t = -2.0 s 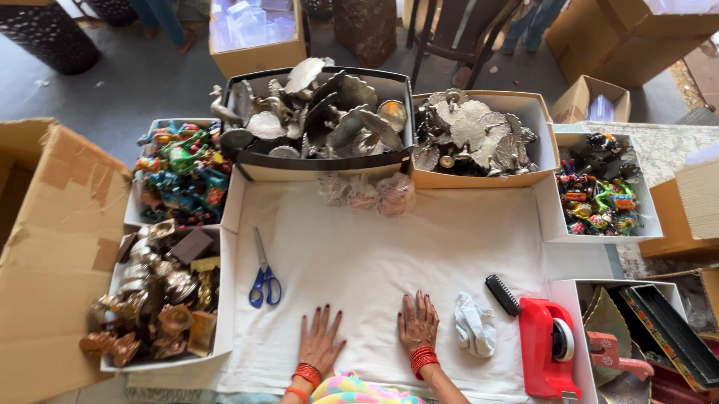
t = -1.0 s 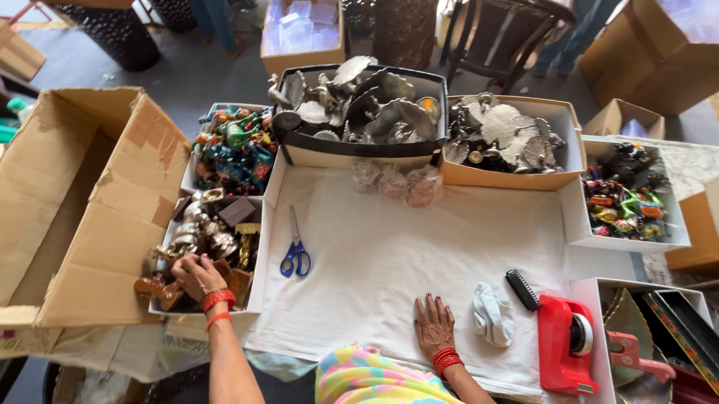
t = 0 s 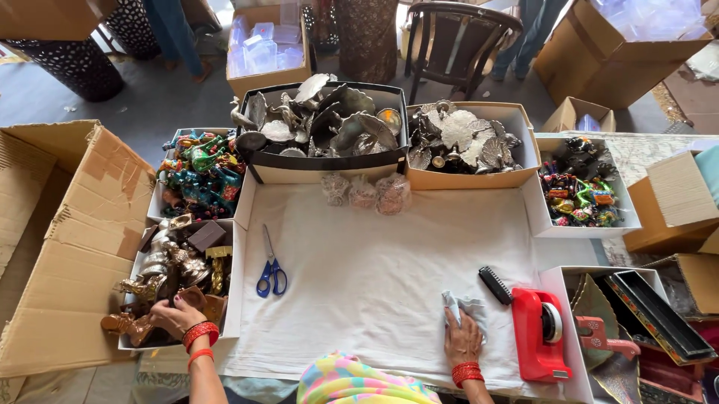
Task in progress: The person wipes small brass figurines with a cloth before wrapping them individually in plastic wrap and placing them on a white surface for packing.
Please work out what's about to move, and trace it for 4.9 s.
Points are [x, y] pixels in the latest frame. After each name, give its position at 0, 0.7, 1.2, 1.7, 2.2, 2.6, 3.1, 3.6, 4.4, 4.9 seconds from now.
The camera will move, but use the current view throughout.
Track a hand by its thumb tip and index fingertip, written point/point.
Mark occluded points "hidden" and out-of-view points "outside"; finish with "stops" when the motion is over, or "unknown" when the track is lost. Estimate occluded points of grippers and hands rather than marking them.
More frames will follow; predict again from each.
brass figurine with round base: [143, 288] [143, 288] [143, 288] [140, 290] [147, 284] [141, 282] [143, 288] [118, 268] [361, 294] [359, 290]
pale blue wiping cloth: [464, 311] [466, 310] [468, 311] [468, 311] [468, 310] [467, 311] [468, 310] [466, 308] [356, 272] [367, 282]
left hand: [176, 296]/[161, 300] [150, 295]/[153, 298] [165, 290]/[148, 290] [145, 275]/[134, 288] [146, 270]/[136, 300] [144, 268]/[132, 295] [137, 278]/[124, 298] [103, 274]/[69, 281] [354, 274]/[362, 269] [359, 268]/[361, 258]
right hand: [449, 328]/[448, 307] [450, 324]/[450, 306] [451, 324]/[452, 306] [450, 325]/[451, 307] [451, 326]/[452, 307] [450, 327]/[451, 308] [451, 327]/[452, 307] [449, 323]/[451, 304] [372, 293]/[367, 276] [378, 299]/[373, 291]

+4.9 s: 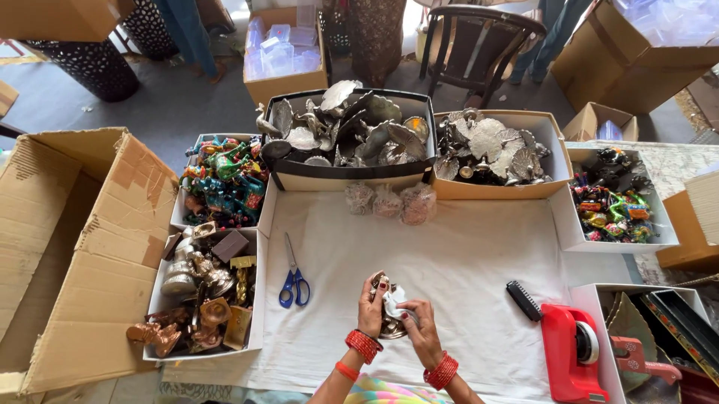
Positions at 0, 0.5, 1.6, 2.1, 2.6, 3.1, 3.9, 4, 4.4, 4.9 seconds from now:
brass figurine with round base: [388, 310] [390, 310] [395, 308] [386, 297] [385, 299] [395, 301] [394, 298] [390, 297] [401, 320] [398, 342]
pale blue wiping cloth: [394, 301] [399, 295] [403, 286] [398, 294] [397, 292] [403, 277] [409, 286] [406, 294] [399, 298] [403, 319]
left hand: [383, 283]/[383, 273] [384, 286]/[382, 272] [393, 283]/[391, 261] [382, 283]/[385, 266] [376, 269]/[383, 259] [390, 270]/[395, 262] [389, 269]/[397, 263] [384, 267]/[391, 262] [372, 272]/[413, 283] [382, 287]/[412, 309]
right hand: [404, 317]/[399, 309] [409, 311]/[402, 306] [411, 300]/[414, 295] [397, 314]/[399, 298] [400, 308]/[397, 287] [410, 297]/[406, 282] [410, 307]/[409, 290] [408, 317]/[405, 300] [412, 311]/[406, 298] [414, 323]/[407, 313]

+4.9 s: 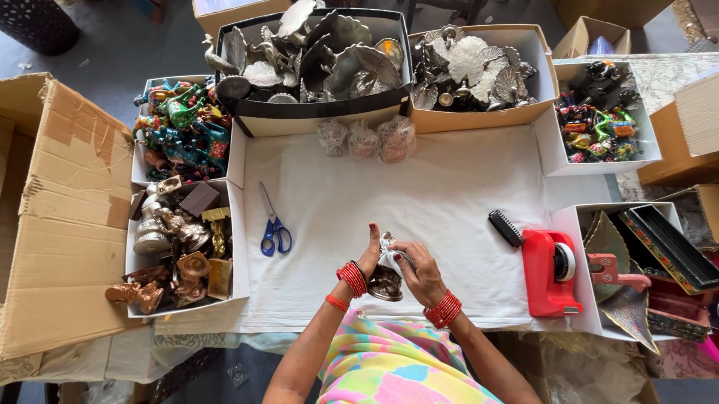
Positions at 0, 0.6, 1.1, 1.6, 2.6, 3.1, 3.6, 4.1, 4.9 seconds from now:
brass figurine with round base: [385, 275] [380, 273] [381, 262] [381, 261] [379, 252] [382, 251] [382, 252] [384, 234] [375, 242]
pale blue wiping cloth: [389, 252] [386, 247] [390, 235] [392, 234] [379, 259] [379, 261] [389, 266] [375, 256] [397, 248]
left hand: [367, 224]/[399, 244] [377, 236]/[396, 241] [377, 229]/[392, 231] [378, 233]/[388, 225] [378, 231]/[390, 237] [382, 228]/[393, 229] [386, 230]/[396, 225] [381, 216]/[389, 211] [359, 216]/[374, 218]
right hand: [399, 256]/[392, 246] [395, 264]/[393, 253] [398, 248]/[401, 240] [401, 242]/[403, 236] [395, 275]/[391, 263] [396, 271]/[394, 261] [398, 272]/[396, 265] [384, 280]/[383, 272] [409, 254]/[405, 249]

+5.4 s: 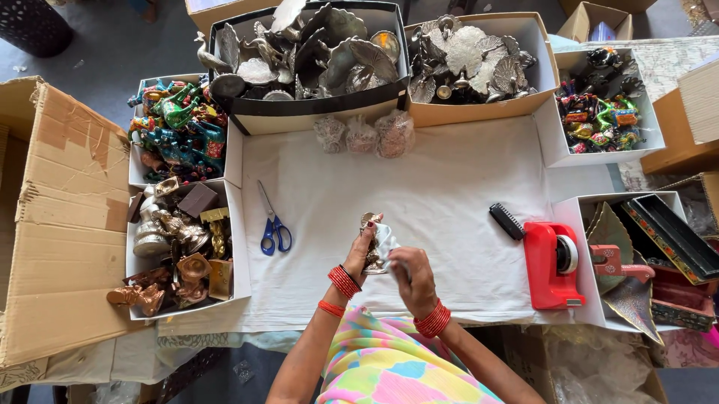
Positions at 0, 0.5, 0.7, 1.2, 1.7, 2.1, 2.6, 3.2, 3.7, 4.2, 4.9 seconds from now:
brass figurine with round base: [373, 247] [380, 257] [383, 258] [388, 258] [387, 263] [381, 270] [388, 271] [383, 262] [387, 263] [388, 260] [388, 251]
pale blue wiping cloth: [386, 242] [388, 236] [382, 234] [396, 223] [396, 233] [382, 239] [390, 240] [385, 239] [404, 234] [404, 251] [408, 226]
left hand: [368, 224]/[383, 217] [369, 232]/[389, 232] [369, 235]/[388, 235] [366, 232]/[395, 237] [398, 278]/[394, 246] [389, 286]/[387, 256] [396, 287]/[393, 260] [383, 282]/[375, 257] [393, 272]/[394, 252] [390, 256]/[393, 243] [392, 249]/[392, 234]
right hand: [394, 260]/[393, 254] [391, 254]/[391, 246] [387, 255]/[385, 247] [403, 235]/[404, 227] [407, 241]/[407, 232] [398, 255]/[396, 246] [406, 245]/[404, 241] [399, 255]/[400, 246] [415, 238]/[411, 233] [406, 253]/[407, 248] [408, 230]/[413, 224]

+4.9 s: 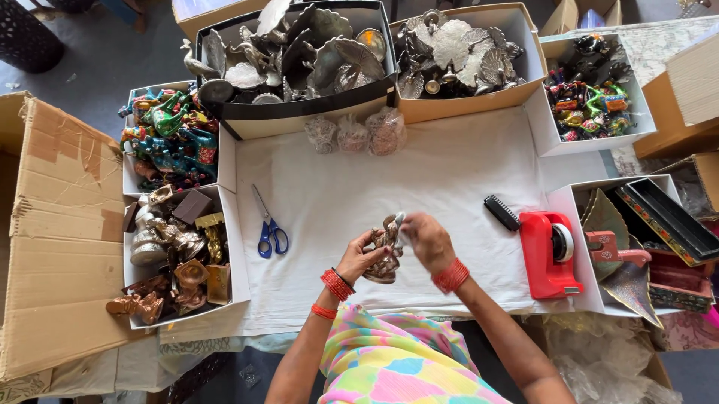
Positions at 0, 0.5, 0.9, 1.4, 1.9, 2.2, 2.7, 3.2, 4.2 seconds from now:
brass figurine with round base: [383, 250] [372, 238] [377, 236] [377, 225] [381, 228] [387, 229] [387, 228] [382, 225] [385, 218]
pale blue wiping cloth: [401, 224] [388, 225] [394, 213] [401, 229] [407, 224] [412, 229] [402, 216] [415, 215] [406, 232]
left hand: [386, 248]/[387, 233] [376, 236]/[374, 221] [379, 233]/[380, 219] [369, 215]/[374, 206] [377, 216]/[382, 209] [384, 218]/[385, 205] [389, 221]/[382, 202] [374, 220]/[381, 208] [373, 206]/[376, 197]
right hand: [402, 228]/[406, 222] [386, 235]/[391, 231] [402, 203]/[405, 201] [409, 212]/[398, 213] [413, 205]/[406, 207] [414, 209]/[407, 210] [405, 214]/[408, 209] [436, 209]/[432, 206] [403, 226]/[403, 220]

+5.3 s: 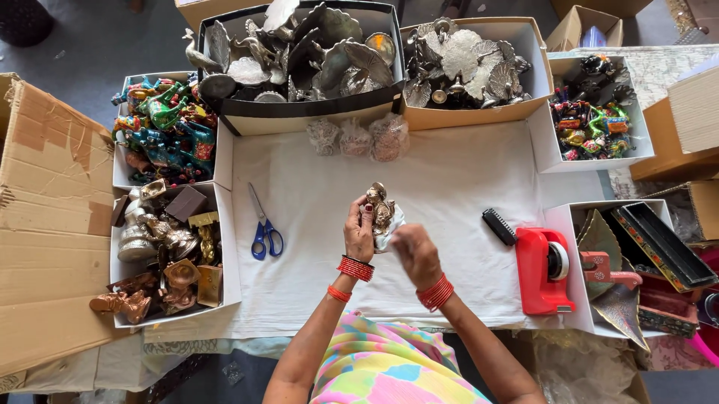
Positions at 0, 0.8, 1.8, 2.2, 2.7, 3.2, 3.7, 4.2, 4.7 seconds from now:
brass figurine with round base: [380, 211] [380, 209] [387, 225] [380, 220] [375, 216] [370, 216] [372, 223] [381, 231] [381, 231]
pale blue wiping cloth: [390, 230] [391, 230] [411, 248] [400, 238] [395, 239] [387, 239] [394, 237] [407, 246] [409, 243]
left hand: [368, 205]/[370, 195] [368, 203]/[373, 195] [381, 218]/[388, 205] [367, 217]/[384, 210] [382, 222]/[376, 205] [373, 219]/[369, 209] [375, 222]/[370, 213] stops
right hand: [390, 244]/[394, 235] [388, 244]/[393, 238] [410, 229]/[401, 228] [402, 236]/[406, 230] [388, 246]/[397, 237] [378, 250]/[386, 240] [399, 235]/[399, 233] [406, 228]/[401, 230] [405, 225]/[401, 227]

